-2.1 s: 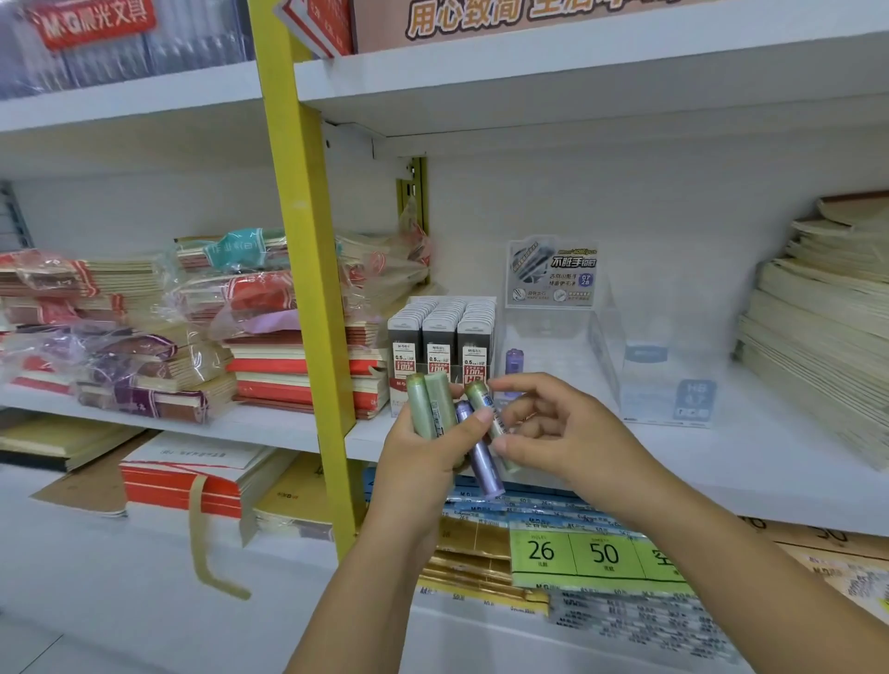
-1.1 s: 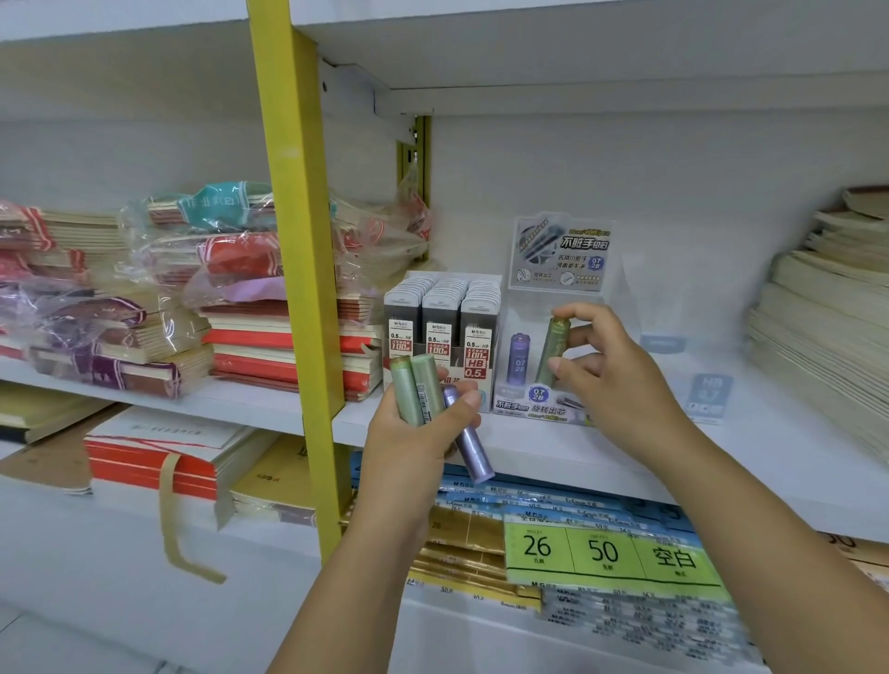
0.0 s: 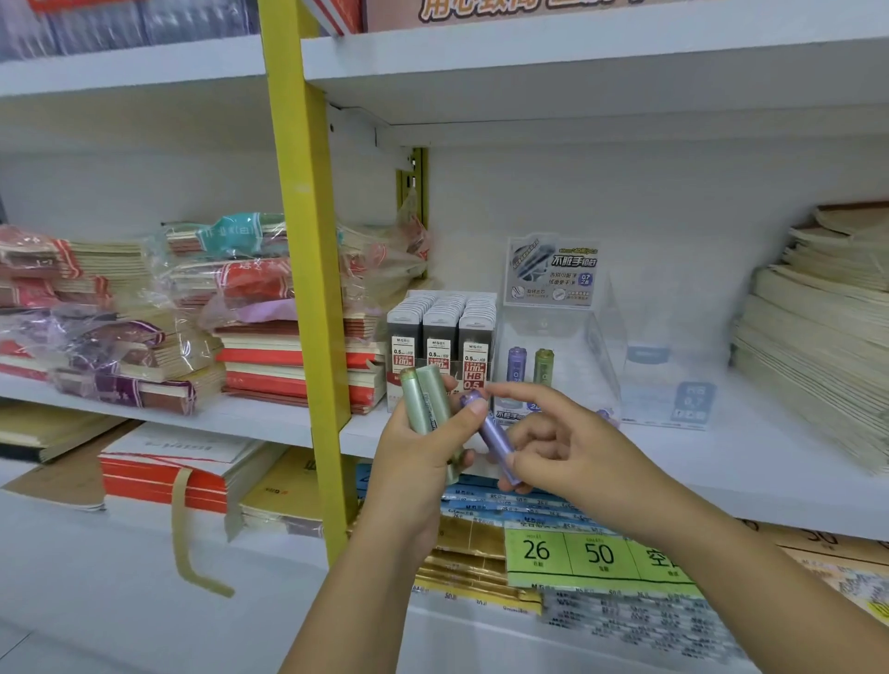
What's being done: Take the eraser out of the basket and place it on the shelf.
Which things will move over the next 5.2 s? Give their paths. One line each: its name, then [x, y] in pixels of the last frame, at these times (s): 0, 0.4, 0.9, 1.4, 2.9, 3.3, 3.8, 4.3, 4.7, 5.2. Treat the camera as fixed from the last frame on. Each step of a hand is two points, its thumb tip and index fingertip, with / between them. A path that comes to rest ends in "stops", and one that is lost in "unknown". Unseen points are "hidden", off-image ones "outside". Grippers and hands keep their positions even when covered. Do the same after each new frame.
purple tube eraser: [496, 441] [565, 362] [573, 365] [571, 375] stops
green tube eraser: [436, 397] [436, 396] [452, 392] [478, 399] [604, 361] [605, 368] [598, 382] stops
green tube eraser: hidden hidden hidden hidden [490, 397] [490, 398] [511, 399] [521, 402] [524, 392] [548, 330]
green tube eraser: [415, 402] [416, 402] [431, 400] [452, 410] [469, 397] [465, 398] [482, 406] [468, 409] [463, 404] [468, 384]
left hand: [488, 403]/[464, 384] [474, 397]/[453, 384] [476, 390]/[468, 392] [499, 404]/[495, 405] [499, 396]/[501, 389] [494, 393]/[500, 390] [514, 410]/[522, 401] [515, 427]/[513, 399] [508, 406]/[506, 396] [475, 384]/[488, 388]
right hand: [500, 453]/[481, 385] [554, 359]/[558, 315] [566, 364]/[576, 329] [565, 389]/[564, 353] [600, 362]/[600, 323] [602, 370]/[599, 336] [592, 364]/[577, 337] [544, 385]/[526, 357] [535, 368]/[538, 353] [546, 311]/[544, 298]

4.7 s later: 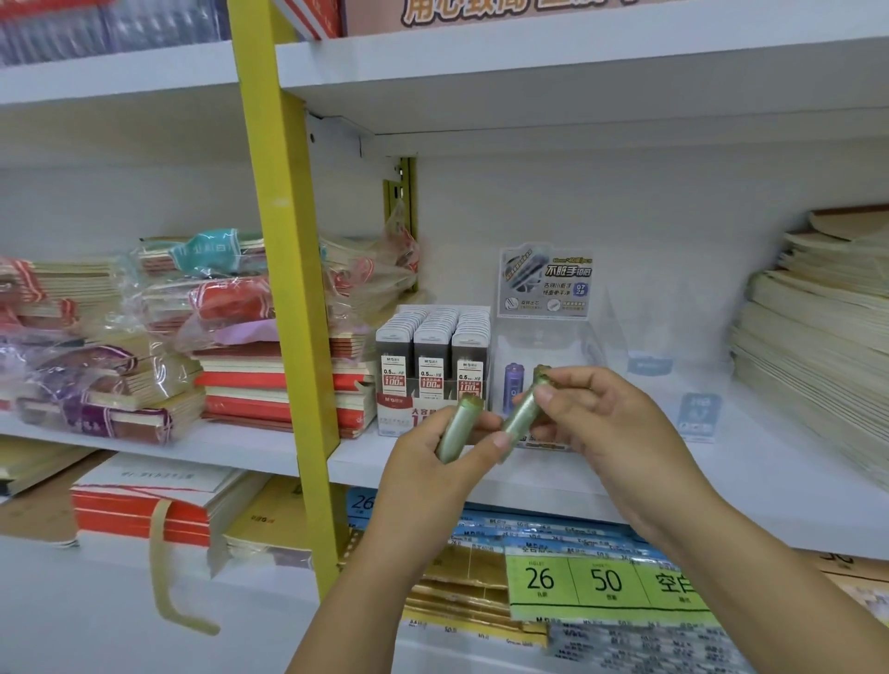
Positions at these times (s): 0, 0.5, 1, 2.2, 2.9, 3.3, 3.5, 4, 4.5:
green tube eraser: [524, 414] [546, 345] [540, 362] [537, 363] hidden hidden hidden hidden hidden
green tube eraser: [458, 428] [463, 406] [465, 403] [552, 319] [540, 346] [540, 346] [540, 358] [544, 380] hidden
left hand: [507, 429]/[504, 419] [471, 406]/[485, 410] [472, 412]/[481, 401] [518, 433]/[521, 385] [526, 447]/[523, 406] [527, 448]/[524, 404] [526, 447]/[523, 403] [509, 519]/[520, 482] outside
right hand: [534, 388]/[537, 371] [543, 325]/[541, 311] [535, 344]/[534, 352] [557, 299]/[557, 280] [546, 337]/[538, 327] [550, 340]/[541, 330] [545, 353]/[537, 345] [586, 369]/[562, 360] outside

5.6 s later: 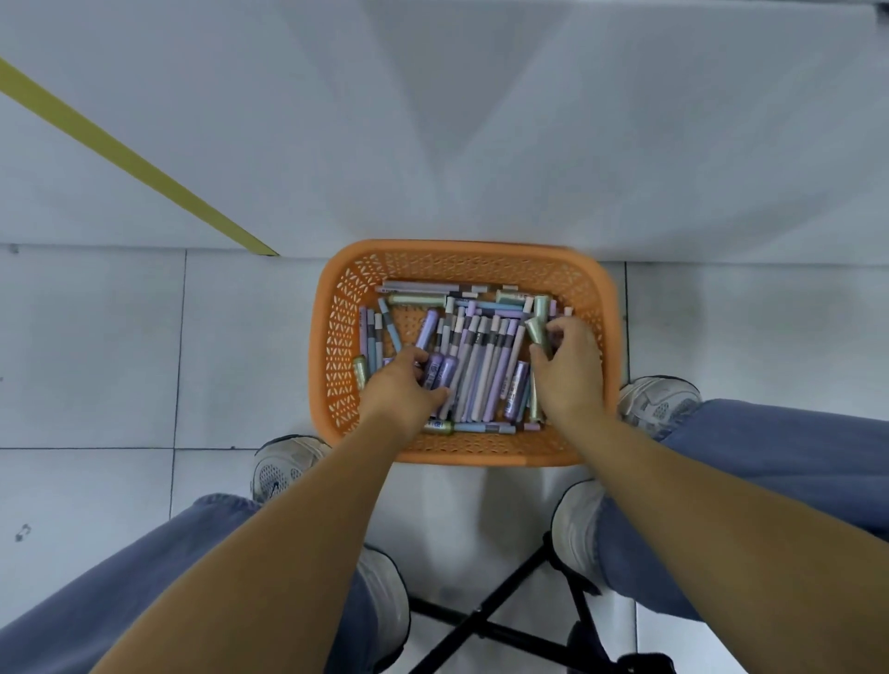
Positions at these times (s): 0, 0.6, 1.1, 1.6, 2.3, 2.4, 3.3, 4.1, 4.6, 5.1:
purple tube eraser: [426, 331] [426, 331] [426, 331] [428, 331] [452, 318] [458, 304] hidden hidden hidden hidden
purple tube eraser: [446, 372] [440, 373] [398, 326] [414, 334] [432, 325] [438, 312] hidden hidden hidden hidden
purple tube eraser: [432, 370] [423, 375] [389, 331] [401, 335] [411, 333] [413, 324] hidden hidden hidden hidden
green tube eraser: hidden hidden [524, 395] [524, 387] [524, 375] [516, 365] hidden hidden hidden hidden
green tube eraser: hidden hidden [545, 336] [527, 373] [511, 349] [496, 333] hidden hidden hidden hidden
green tube eraser: [538, 332] [521, 330] [531, 331] [513, 380] [493, 354] [475, 340] hidden hidden hidden hidden
left hand: [445, 385]/[429, 356] [441, 378]/[438, 364] [405, 331]/[401, 325] [425, 343]/[406, 349] [453, 330]/[452, 332] [464, 323]/[457, 335] unknown
right hand: [535, 344]/[545, 328] [506, 330]/[521, 319] [524, 334]/[537, 319] [504, 386]/[527, 376] [489, 348]/[497, 335] [473, 331]/[481, 310] unknown

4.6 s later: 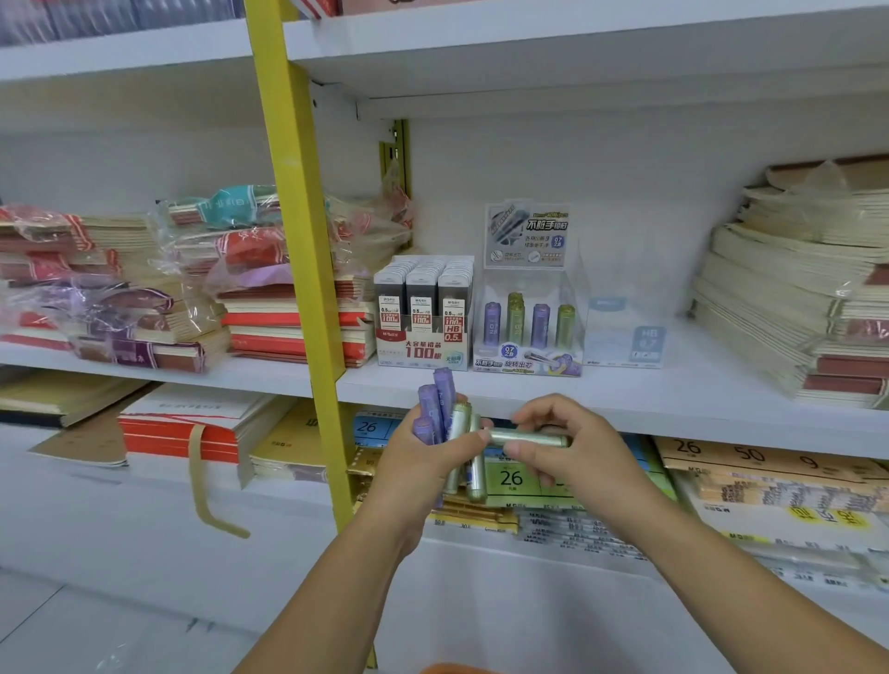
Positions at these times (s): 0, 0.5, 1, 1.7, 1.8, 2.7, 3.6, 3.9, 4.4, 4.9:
purple tube eraser: [446, 396] [440, 343] [440, 306] [443, 310] [441, 310] [441, 311] [460, 314] [460, 315] [463, 316] [472, 317]
purple tube eraser: [431, 411] [430, 358] [430, 321] [433, 326] [433, 326] [432, 327] [445, 329] [443, 330] [446, 331] [451, 330]
purple tube eraser: [422, 431] [428, 381] [437, 345] [436, 350] [436, 350] [436, 353] [447, 355] stops
green tube eraser: [529, 439] [532, 345] [565, 288] [567, 294] [566, 295] [565, 304] stops
green tube eraser: [475, 467] [485, 397] [481, 357] [485, 363] [485, 363] [495, 352] [561, 281] [560, 289] [564, 291] [560, 297]
green tube eraser: [456, 442] [462, 378] [460, 334] [461, 339] [461, 339] [463, 349] stops
left hand: [490, 425]/[472, 407] [491, 364]/[473, 354] [486, 328]/[463, 310] [489, 335]/[471, 325] [489, 334]/[470, 323] [493, 334]/[476, 327] [489, 347]/[482, 332] [489, 346]/[483, 334] [489, 351]/[483, 333] [493, 350]/[495, 343]
right hand: [503, 445]/[509, 424] [548, 336]/[548, 318] [567, 284]/[560, 269] [567, 294]/[565, 280] [567, 295]/[564, 279] [497, 372]/[500, 347] [554, 276]/[550, 265] [549, 279]/[551, 275] [558, 276]/[556, 269] [551, 270]/[551, 273]

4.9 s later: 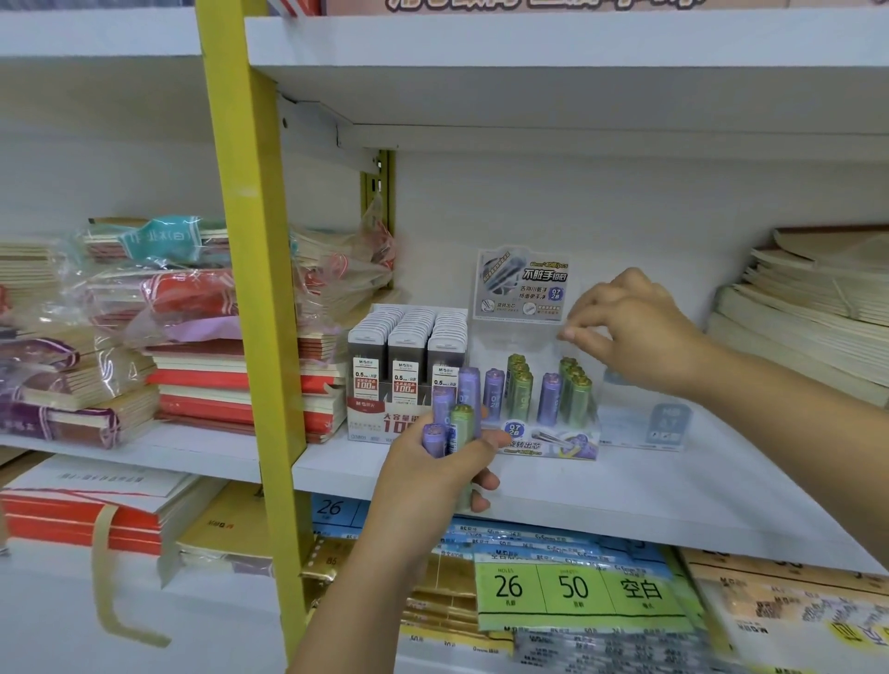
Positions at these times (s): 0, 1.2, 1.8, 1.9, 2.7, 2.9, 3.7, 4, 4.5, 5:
purple tube eraser: [469, 389] [548, 364] [547, 367] [547, 367] [546, 371] [546, 371] [546, 371] [546, 371] hidden hidden
purple tube eraser: [443, 406] [439, 403] [453, 421] [460, 423] [432, 406] [433, 404] [465, 413] [509, 325] [498, 357] [495, 358]
purple tube eraser: [433, 439] [437, 436] [431, 439] [434, 440] [417, 433] [417, 432] [432, 442] [420, 444] [416, 459] [423, 439]
green tube eraser: [461, 432] [464, 429] [476, 428] [483, 429] [519, 324] [516, 346] [511, 354] [508, 359] hidden hidden
left hand: [496, 435]/[497, 425] [484, 416]/[478, 419] [495, 437]/[493, 417] [499, 440]/[499, 416] [450, 415]/[451, 416] [450, 413]/[454, 415] [484, 421]/[487, 404] [460, 419]/[464, 417] [441, 440]/[435, 435] [439, 419]/[450, 404]
right hand: [560, 333]/[557, 333] [546, 357]/[548, 346] [501, 373]/[487, 361] [476, 400]/[466, 380] [522, 308]/[525, 293] [508, 342]/[513, 326] [459, 396]/[449, 380] [518, 297]/[516, 276] [497, 345]/[494, 337] [492, 347]/[488, 335]

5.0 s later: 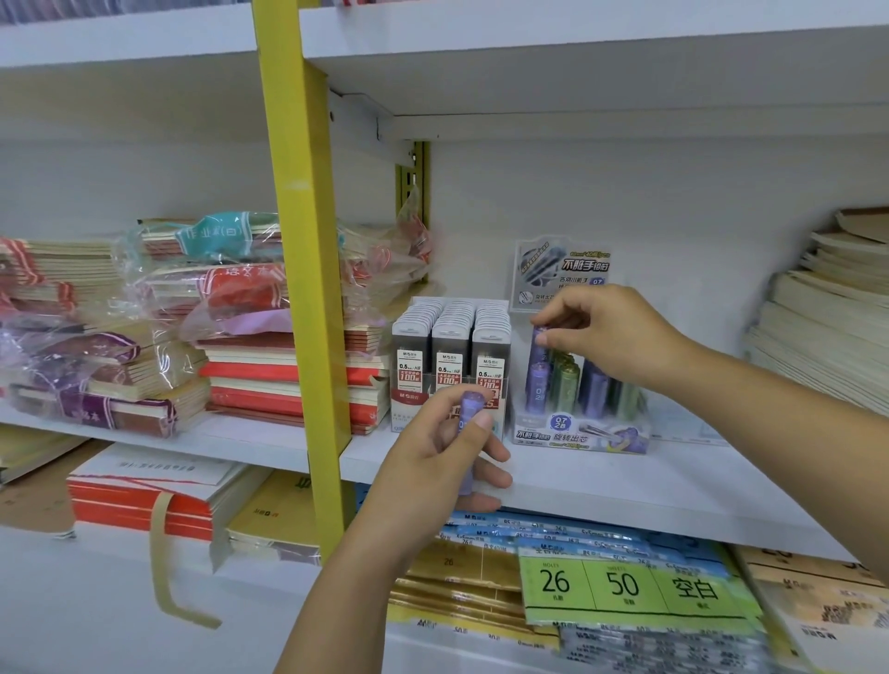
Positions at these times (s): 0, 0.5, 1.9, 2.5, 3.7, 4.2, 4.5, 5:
purple tube eraser: [469, 431] [462, 420] [530, 355] [549, 392] hidden hidden hidden hidden
left hand: [487, 410]/[498, 395] [472, 417]/[484, 395] [542, 441]/[549, 401] [524, 659]/[534, 622] outside outside outside outside
right hand: [536, 338]/[533, 326] [528, 344]/[524, 343] [517, 337]/[520, 344] [588, 593]/[575, 613] outside outside outside outside

